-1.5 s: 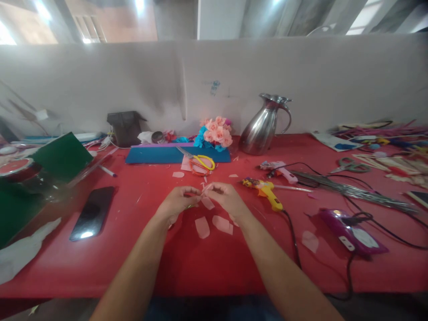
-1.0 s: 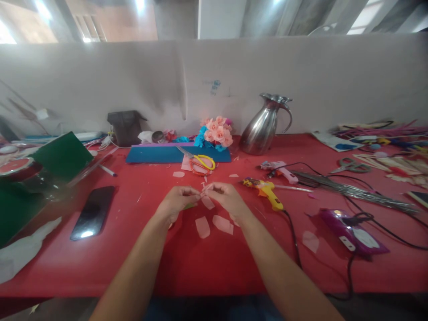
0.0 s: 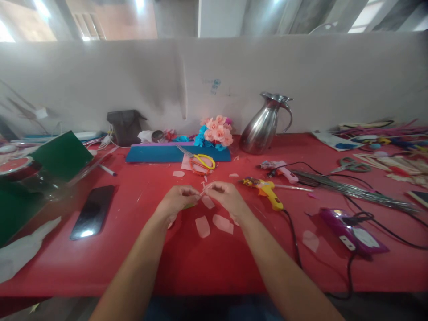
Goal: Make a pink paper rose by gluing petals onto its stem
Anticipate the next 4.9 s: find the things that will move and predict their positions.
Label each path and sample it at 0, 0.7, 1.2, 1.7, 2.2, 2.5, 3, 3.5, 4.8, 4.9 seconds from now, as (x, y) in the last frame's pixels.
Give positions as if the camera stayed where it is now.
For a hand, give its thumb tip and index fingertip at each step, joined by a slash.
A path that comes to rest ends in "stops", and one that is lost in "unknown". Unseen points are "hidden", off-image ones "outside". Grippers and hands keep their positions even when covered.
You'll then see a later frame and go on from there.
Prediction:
pink paper rose stem piece: (203, 191) (203, 191) (207, 185) (202, 176) (200, 175) (199, 176) (199, 175) (208, 181) (199, 175) (199, 175)
left hand: (202, 198)/(201, 197) (202, 197)/(200, 195) (206, 192)/(203, 191) (208, 184)/(203, 182) (205, 184)/(201, 182) (205, 185)/(201, 184) (207, 186)/(205, 186) (211, 193)/(210, 195) (202, 183)/(199, 185) (203, 183)/(199, 185)
right hand: (206, 189)/(206, 193) (207, 189)/(205, 192) (211, 186)/(208, 187) (209, 188)/(206, 186) (206, 189)/(202, 189) (206, 191)/(201, 191) (210, 186)/(207, 189) (212, 186)/(209, 191) (212, 196)/(208, 195) (211, 197)/(208, 197)

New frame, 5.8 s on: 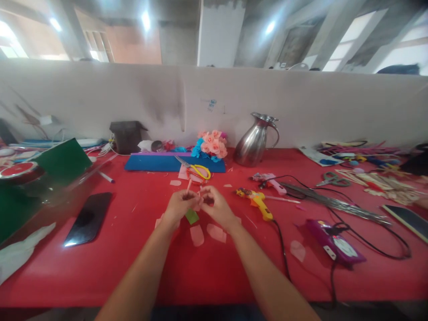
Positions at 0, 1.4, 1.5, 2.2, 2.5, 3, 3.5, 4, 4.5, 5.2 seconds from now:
pink paper rose stem piece: (189, 186) (108, 190) (109, 187) (193, 190) (193, 189) (195, 190) (195, 190) (195, 191) (196, 190) (193, 187)
pink paper petal: (200, 198) (134, 178) (137, 175) (202, 208) (202, 208) (202, 207) (202, 207) (202, 208) (203, 208) (206, 202)
yellow hot glue gun: (259, 202) (259, 202) (259, 202) (257, 198) (256, 197) (231, 206) (228, 207) (230, 206) (233, 205) (260, 201)
small green thread spool: (192, 217) (185, 215) (185, 209) hidden hidden hidden hidden hidden hidden hidden
left hand: (201, 198)/(199, 198) (133, 177)/(131, 178) (133, 177)/(131, 177) (204, 205)/(200, 206) (201, 205)/(200, 207) (199, 204)/(199, 207) (197, 207)/(200, 208) (197, 208)/(202, 210) (199, 208)/(203, 211) (201, 201)/(200, 197)
right hand: (199, 202)/(201, 194) (195, 209)/(192, 208) (191, 204)/(189, 203) (257, 205)/(259, 205) (250, 205)/(249, 199) (229, 218)/(225, 203) (226, 218)/(224, 202) (228, 216)/(225, 202) (232, 215)/(229, 203) (212, 198)/(209, 193)

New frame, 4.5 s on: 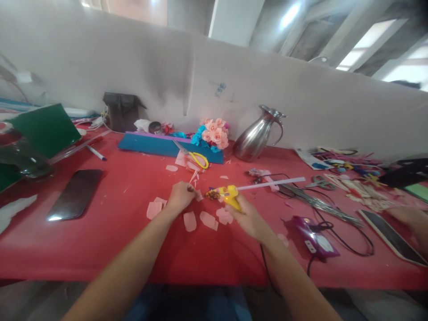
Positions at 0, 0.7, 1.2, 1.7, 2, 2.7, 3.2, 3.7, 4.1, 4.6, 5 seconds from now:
pink paper rose stem piece: (193, 177) (192, 174) (190, 169) (182, 172) (184, 174) (200, 177) (197, 171) (204, 177) stops
pink paper petal: (199, 195) (203, 190) (210, 178) (216, 175) (217, 175) (216, 176) (212, 177) (207, 180) stops
yellow hot glue gun: (230, 195) (255, 194) stops
left hand: (194, 195)/(198, 198) (198, 188)/(197, 184) (195, 176)/(198, 180) (189, 171)/(186, 177) (190, 172)/(190, 177) (196, 179)/(195, 184) (198, 179)/(194, 181) (203, 185)/(197, 186) (203, 188)/(199, 189) (206, 187)/(203, 185) (206, 188)/(204, 187)
right hand: (228, 205)/(226, 193) (210, 186)/(208, 181) (212, 173)/(208, 173) (223, 170)/(217, 173) (223, 170)/(218, 172) (221, 171)/(216, 174) (217, 172)/(212, 173) (213, 175)/(206, 176) (213, 176)/(206, 177) (211, 176)/(206, 173) (211, 176)/(206, 174)

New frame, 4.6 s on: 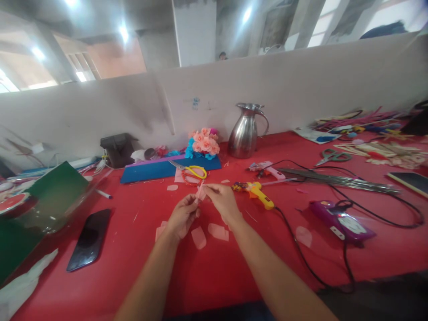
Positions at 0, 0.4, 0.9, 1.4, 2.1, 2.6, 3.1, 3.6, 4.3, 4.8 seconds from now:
left hand: (201, 200)/(199, 199) (202, 201)/(200, 199) (202, 199)/(200, 200) (200, 199)/(199, 200) (200, 197)/(199, 199) (199, 198)/(199, 199) (192, 194)/(196, 196) (197, 197)/(198, 198) stops

